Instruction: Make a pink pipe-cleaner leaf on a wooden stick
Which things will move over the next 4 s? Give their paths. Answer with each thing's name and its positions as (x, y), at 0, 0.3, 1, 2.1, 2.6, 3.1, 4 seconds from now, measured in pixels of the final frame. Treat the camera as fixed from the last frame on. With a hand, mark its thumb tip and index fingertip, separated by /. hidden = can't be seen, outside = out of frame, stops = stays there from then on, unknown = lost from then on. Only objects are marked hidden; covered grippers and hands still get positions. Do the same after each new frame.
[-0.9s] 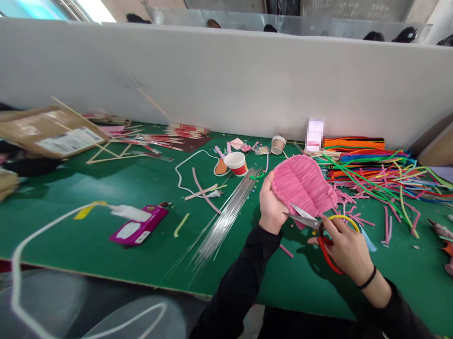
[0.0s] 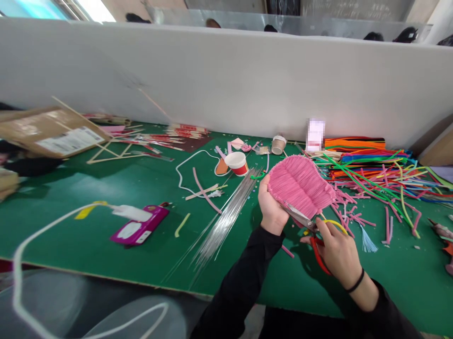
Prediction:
scissors with red and yellow handles: (314, 227) (312, 228) (311, 231) (310, 232) (306, 231) (308, 232) (317, 245)
right hand: (310, 233)/(315, 222) (305, 234)/(319, 229) (301, 239)/(318, 232) (302, 241)/(317, 237) (300, 237)/(315, 239) (300, 237)/(315, 236) (300, 286)/(316, 245)

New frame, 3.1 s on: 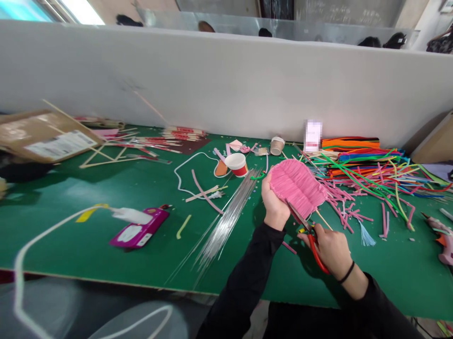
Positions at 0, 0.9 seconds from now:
scissors with red and yellow handles: (309, 229) (318, 240)
right hand: (301, 234)/(315, 233) (303, 278)/(317, 240)

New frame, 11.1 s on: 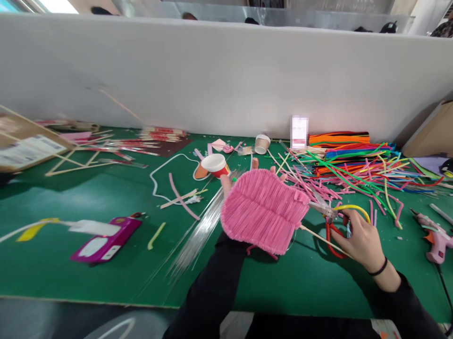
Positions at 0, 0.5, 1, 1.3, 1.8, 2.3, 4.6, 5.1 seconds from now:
pink pipe-cleaner leaf on a wooden stick: hidden hidden (268, 230) (265, 238) (264, 238) (266, 240) hidden hidden
scissors with red and yellow handles: (332, 214) (338, 219) (337, 222) (337, 223) (337, 222) (339, 223) (324, 206) (315, 210)
right hand: (332, 227)/(338, 214) (342, 233)/(347, 220) (343, 234)/(347, 220) (344, 235)/(348, 221) (342, 234)/(344, 219) (345, 235)/(346, 219) (327, 215)/(332, 204) (318, 220)/(325, 208)

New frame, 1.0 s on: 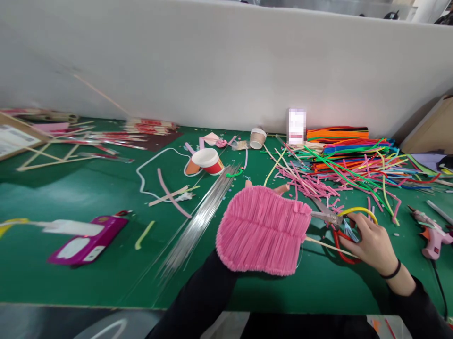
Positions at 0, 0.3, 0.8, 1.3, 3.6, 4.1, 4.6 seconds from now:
pink pipe-cleaner leaf on a wooden stick: (263, 230) (260, 237) (260, 238) (262, 240) hidden hidden (270, 220)
scissors with red and yellow handles: (335, 219) (335, 221) (334, 220) (337, 221) (322, 204) (313, 208) (329, 213)
left hand: (265, 199)/(282, 194) (275, 199)/(290, 196) (269, 198)/(291, 202) (257, 203)/(291, 204) unknown
right hand: (341, 232)/(345, 218) (342, 233)/(346, 219) (340, 232)/(342, 217) (343, 233)/(344, 217) (325, 212)/(330, 202) (316, 218)/(323, 205) (334, 223)/(338, 212)

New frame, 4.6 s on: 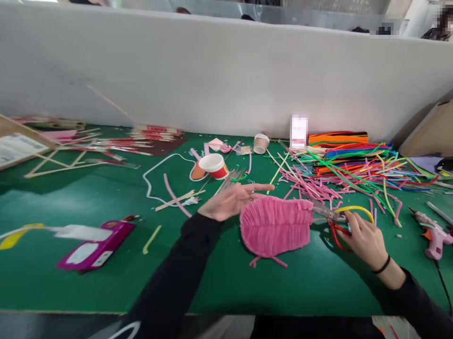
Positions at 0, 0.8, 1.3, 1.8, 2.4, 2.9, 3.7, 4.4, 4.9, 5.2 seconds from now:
pink pipe-cleaner leaf on a wooden stick: (276, 224) (291, 241) (291, 241) (294, 244) (296, 243) (296, 242) (297, 241) (296, 240) (291, 240) (289, 238)
scissors with red and yellow handles: (333, 216) (335, 210) (333, 209) (333, 206) (332, 204) (335, 206) (330, 205) (332, 205) (334, 197) (326, 195)
right hand: (338, 226)/(342, 215) (343, 215)/(345, 205) (346, 211)/(342, 204) (343, 201)/(345, 200) (343, 198)/(346, 201) (345, 201)/(346, 200) (338, 199)/(341, 198) (339, 198)/(344, 200) (341, 198)/(346, 197) (324, 193)/(326, 200)

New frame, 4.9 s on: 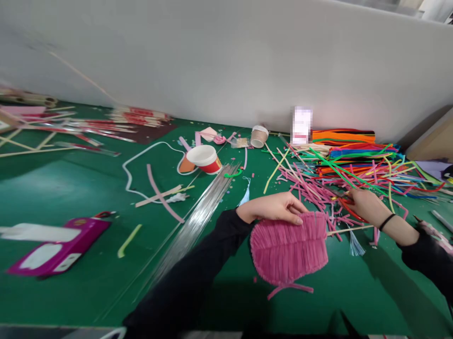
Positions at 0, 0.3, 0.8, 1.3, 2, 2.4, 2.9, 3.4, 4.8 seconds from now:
pink pipe-cleaner leaf on a wooden stick: (289, 247) (287, 245) (286, 252) (290, 254) (288, 260) (288, 257) (286, 260) (286, 258) (303, 214)
left hand: (306, 226)/(314, 222) (309, 219)/(312, 218) (311, 221)/(316, 214) (307, 228)/(315, 207) (307, 234)/(317, 212) (312, 229)/(322, 208) (309, 229)/(313, 215) (291, 222)/(292, 212) (255, 185)/(286, 195)
right hand: (343, 201)/(349, 200) (329, 197)/(329, 205) (316, 221)/(315, 228) (314, 220)/(317, 227) (309, 227)/(314, 233) (325, 227)/(322, 232) (322, 223)/(318, 232) (323, 227)/(321, 232) (343, 204)/(339, 212)

